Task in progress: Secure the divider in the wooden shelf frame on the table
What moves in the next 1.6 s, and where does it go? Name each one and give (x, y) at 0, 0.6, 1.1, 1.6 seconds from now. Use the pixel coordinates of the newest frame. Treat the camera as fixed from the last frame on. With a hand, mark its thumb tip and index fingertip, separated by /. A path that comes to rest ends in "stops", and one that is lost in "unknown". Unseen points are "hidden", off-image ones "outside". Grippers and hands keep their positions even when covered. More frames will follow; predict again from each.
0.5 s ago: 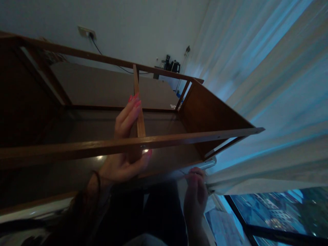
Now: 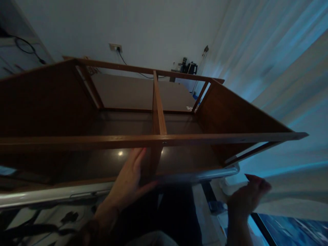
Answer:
wooden shelf frame: (157, 122) (158, 121) (159, 118) (162, 116)
left hand: (155, 178)/(147, 148) (149, 178)/(150, 169) (150, 178)/(151, 167) (152, 170)/(155, 160)

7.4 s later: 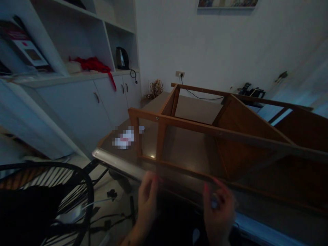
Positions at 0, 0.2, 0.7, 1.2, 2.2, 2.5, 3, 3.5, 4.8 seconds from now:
wooden shelf frame: (236, 135) (236, 135) (237, 137) (233, 131) (227, 125) (225, 125) (229, 126) stops
left hand: (154, 176)/(160, 183) (136, 156)/(141, 159) (142, 149)/(146, 153) (142, 154)/(147, 157) (147, 157)/(150, 160) (142, 149)/(144, 151) (143, 154)/(145, 157) (222, 166)/(224, 169) (218, 166)/(218, 169)
right hand: (205, 187)/(214, 179) (232, 178)/(265, 173) (235, 169)/(242, 180) (235, 161)/(240, 169) (234, 154)/(236, 162) (227, 154)/(227, 153) (235, 163)/(238, 155) (232, 167)/(224, 173) (222, 168)/(217, 171)

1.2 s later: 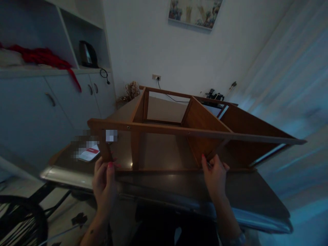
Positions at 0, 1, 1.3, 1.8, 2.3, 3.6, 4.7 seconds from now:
wooden shelf frame: (201, 131) (195, 126) (194, 126) (197, 127) stops
left hand: (112, 165)/(118, 168) (118, 168)/(123, 170) (112, 160)/(116, 161) (114, 165)/(118, 168) (193, 164)/(195, 166) (190, 164)/(190, 167) (187, 165)/(188, 166)
right hand: (203, 157)/(207, 163) (202, 152)/(205, 158) (197, 152)/(197, 151) (203, 159)/(206, 151) (201, 163)/(196, 169) (193, 165)/(190, 169) (193, 166)/(190, 170)

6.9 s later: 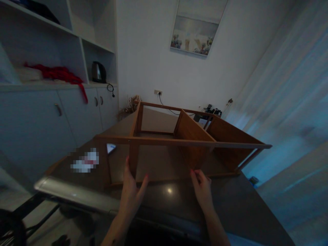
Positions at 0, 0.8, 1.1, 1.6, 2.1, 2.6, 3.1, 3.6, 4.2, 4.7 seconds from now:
wooden shelf frame: (189, 140) (190, 140) (190, 140) (191, 140) (191, 141) (188, 141) (186, 141) (183, 140) stops
left hand: (146, 175)/(127, 159) (147, 184)/(127, 167) (143, 185)/(127, 167) (129, 183)/(128, 166) (134, 186)/(128, 169) (129, 189)/(128, 171) (111, 192)/(98, 186) (116, 186)/(107, 174) (121, 186)/(110, 174) (120, 186)/(111, 174)
right hand: (192, 173)/(191, 175) (192, 176)/(190, 180) (174, 182)/(172, 185) (144, 185)/(144, 187) (146, 185)/(145, 188) (137, 189)/(136, 192) (130, 190)/(130, 193) (129, 190)/(128, 193) (130, 187)/(129, 190) (130, 186)/(130, 189)

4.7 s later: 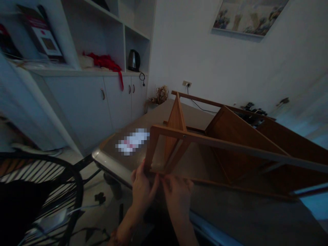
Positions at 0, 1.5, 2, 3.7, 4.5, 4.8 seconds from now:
left hand: (156, 174)/(148, 161) (156, 175)/(146, 161) (156, 175)/(145, 161) (154, 186)/(140, 173) unknown
right hand: (165, 178)/(164, 180) (164, 175)/(169, 181) (166, 175)/(171, 180) (166, 187)/(171, 183) (181, 221)/(177, 210) unknown

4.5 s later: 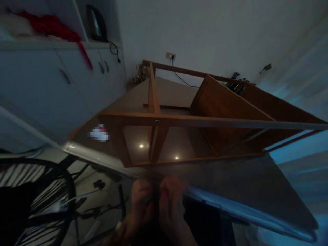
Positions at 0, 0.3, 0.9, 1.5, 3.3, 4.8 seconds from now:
small metal hex key: hidden hidden (151, 184) (151, 194) hidden hidden

